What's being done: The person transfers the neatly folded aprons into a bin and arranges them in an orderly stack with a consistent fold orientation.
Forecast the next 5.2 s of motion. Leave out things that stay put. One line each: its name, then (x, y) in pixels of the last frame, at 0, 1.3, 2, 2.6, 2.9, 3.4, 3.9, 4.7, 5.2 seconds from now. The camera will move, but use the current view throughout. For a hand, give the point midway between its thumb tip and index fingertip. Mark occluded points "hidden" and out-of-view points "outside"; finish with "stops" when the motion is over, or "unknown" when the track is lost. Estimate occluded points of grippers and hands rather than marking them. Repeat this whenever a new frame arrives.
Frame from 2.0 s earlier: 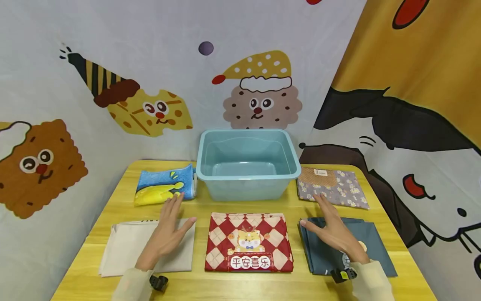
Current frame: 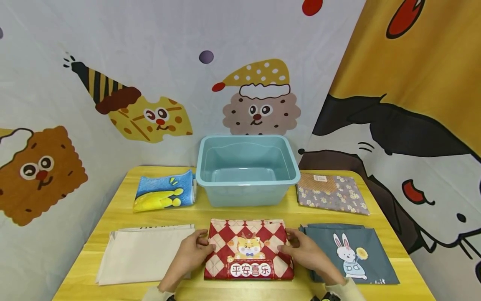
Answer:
red and cream argyle folded apron: (249, 249) (249, 248) (251, 240) (251, 233) (252, 231) (252, 221) (250, 207) (248, 183) (247, 168)
left hand: (212, 239) (212, 245) (215, 231) (212, 222) (212, 219) (210, 209) (208, 196) (207, 172) (208, 158)
right hand: (283, 240) (283, 241) (291, 227) (290, 221) (292, 217) (294, 208) (293, 196) (290, 171) (287, 158)

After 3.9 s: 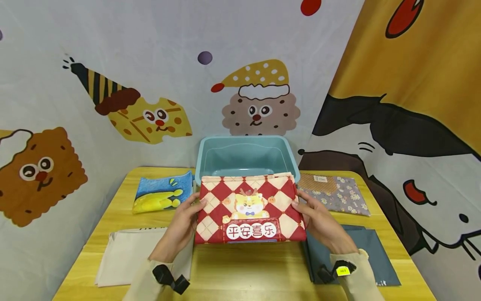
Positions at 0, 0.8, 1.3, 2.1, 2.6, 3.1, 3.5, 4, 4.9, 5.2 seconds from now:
red and cream argyle folded apron: (249, 208) (247, 183) (246, 169) (246, 158) (247, 160) (244, 176) stops
left hand: (208, 197) (206, 172) (207, 159) (209, 147) (209, 143) (208, 141) (218, 146) (239, 158) (270, 193) (285, 211)
right hand: (292, 196) (290, 171) (287, 159) (283, 148) (284, 146) (284, 150) (285, 154) (291, 160) (316, 174) (324, 181)

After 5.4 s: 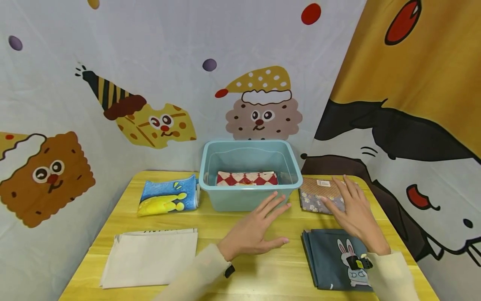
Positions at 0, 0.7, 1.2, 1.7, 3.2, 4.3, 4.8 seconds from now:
dark teal folded apron with rabbit print: (347, 260) (347, 260) (347, 260) (349, 260) (323, 253) (299, 250) (286, 250)
left hand: (292, 223) (306, 253) (316, 269) (320, 281) (293, 270) (270, 263) (257, 261)
right hand: (331, 189) (348, 209) (354, 227) (354, 240) (330, 236) (308, 234) (295, 232)

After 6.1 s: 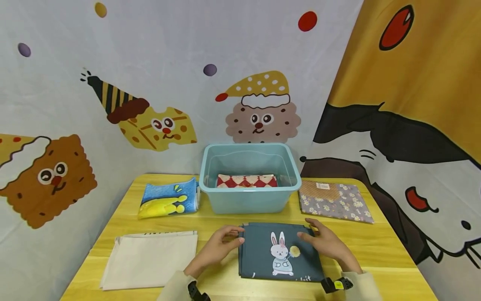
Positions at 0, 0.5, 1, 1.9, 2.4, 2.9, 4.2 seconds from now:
dark teal folded apron with rabbit print: (279, 251) (280, 250) (279, 251) (276, 249) (274, 245) (273, 239) (269, 227)
left hand: (245, 236) (243, 234) (245, 239) (241, 238) (240, 236) (237, 227) (228, 213)
right hand: (304, 227) (312, 234) (309, 236) (309, 241) (305, 236) (308, 229) (310, 216)

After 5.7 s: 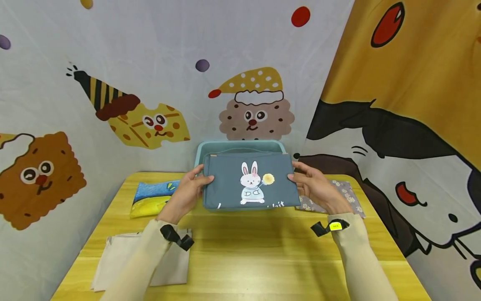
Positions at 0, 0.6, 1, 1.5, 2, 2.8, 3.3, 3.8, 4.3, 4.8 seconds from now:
dark teal folded apron with rabbit print: (250, 181) (248, 166) (246, 161) (244, 165) (241, 178) stops
left hand: (208, 170) (209, 156) (210, 150) (209, 148) (217, 149) (249, 169) (276, 188) (301, 210) (306, 220) (310, 220)
right hand: (290, 169) (287, 155) (283, 150) (282, 149) (288, 154) (299, 160) (309, 168) (319, 175) (326, 180) (333, 187)

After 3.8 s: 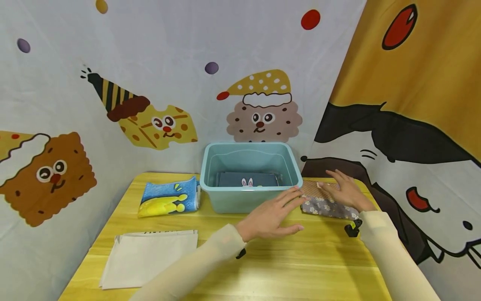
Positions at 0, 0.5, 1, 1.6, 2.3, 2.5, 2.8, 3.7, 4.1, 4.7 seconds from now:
gray floral folded apron with brown panel: (334, 200) (334, 200) (334, 200) (334, 200) (331, 202) (331, 203) (329, 206) (326, 215) (326, 219) (325, 224)
left hand: (308, 213) (313, 223) (317, 223) (319, 222) (317, 230) (317, 232) (317, 238) (314, 249) (313, 254) (311, 263)
right hand: (326, 178) (334, 183) (340, 190) (341, 194) (339, 196) (339, 197) (338, 199) (335, 208) (334, 212) (333, 218)

